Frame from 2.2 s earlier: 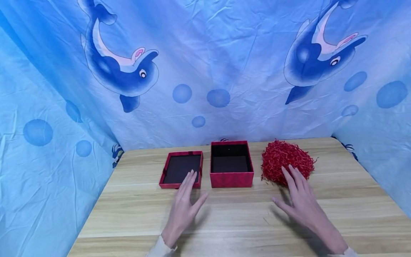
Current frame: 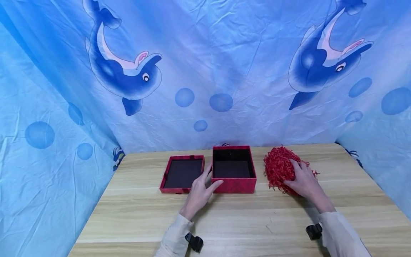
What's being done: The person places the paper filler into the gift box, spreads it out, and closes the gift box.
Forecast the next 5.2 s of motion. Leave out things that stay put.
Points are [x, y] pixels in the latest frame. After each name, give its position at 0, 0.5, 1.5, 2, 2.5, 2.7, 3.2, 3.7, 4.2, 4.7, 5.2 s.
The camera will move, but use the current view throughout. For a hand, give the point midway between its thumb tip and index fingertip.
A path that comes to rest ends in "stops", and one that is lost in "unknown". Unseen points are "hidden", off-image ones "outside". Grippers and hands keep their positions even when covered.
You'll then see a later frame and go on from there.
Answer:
red shredded paper filler: [285, 168] [285, 168] [284, 162] [276, 157] [263, 153] [259, 153] [247, 153] [241, 153] [240, 156] [236, 162] [232, 162]
right hand: [287, 171] [289, 172] [289, 164] [281, 159] [268, 157] [263, 156] [251, 155] [244, 153] [241, 151] [240, 154] [230, 162]

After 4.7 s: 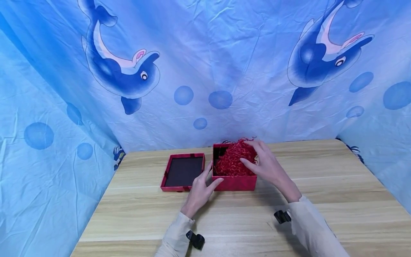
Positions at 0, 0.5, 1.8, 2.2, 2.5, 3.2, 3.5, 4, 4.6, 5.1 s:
right hand: [240, 152] [230, 160] [226, 169] [221, 179] [223, 172] [223, 159] unknown

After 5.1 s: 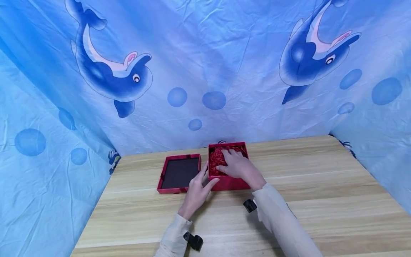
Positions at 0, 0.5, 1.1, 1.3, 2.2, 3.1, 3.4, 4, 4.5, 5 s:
left hand: [209, 171] [208, 170] [208, 170] [209, 170] [208, 172] [171, 185] [165, 187] [160, 187] stops
right hand: [216, 159] [215, 168] [214, 165] [213, 174] [225, 169] [212, 195] [203, 196] [192, 188] [189, 180] [190, 179]

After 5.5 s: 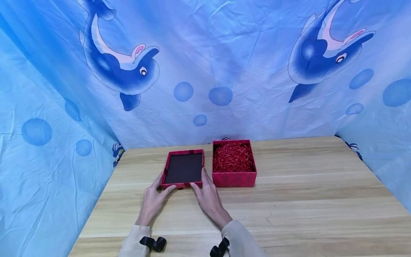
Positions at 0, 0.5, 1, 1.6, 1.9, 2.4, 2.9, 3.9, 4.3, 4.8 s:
red gift box lid with ribbon bow: [184, 168] [183, 166] [181, 162] [182, 159] [187, 156] [204, 152] [218, 150] [230, 151] stops
left hand: [164, 179] [162, 177] [159, 176] [159, 173] [165, 171] [182, 167] [197, 163] [210, 163] [211, 159] [213, 160]
right hand: [193, 175] [193, 174] [192, 171] [193, 170] [200, 167] [218, 164] [233, 162] [246, 162] [247, 160] [249, 161]

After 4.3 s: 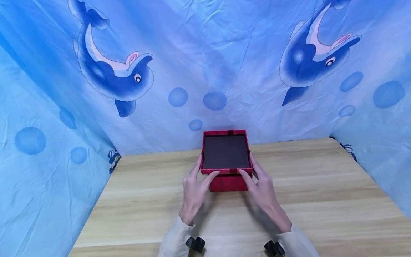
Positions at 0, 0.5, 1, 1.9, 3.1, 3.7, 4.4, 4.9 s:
red gift box lid with ribbon bow: [226, 151] [227, 153] [227, 152] [230, 144] [230, 141] [225, 146] [226, 152] [228, 154]
left hand: [206, 164] [208, 164] [207, 162] [210, 159] [204, 151] [198, 152] [206, 160] [207, 162]
right hand: [241, 163] [244, 164] [243, 161] [245, 147] [250, 148] [243, 147] [242, 160] [244, 163]

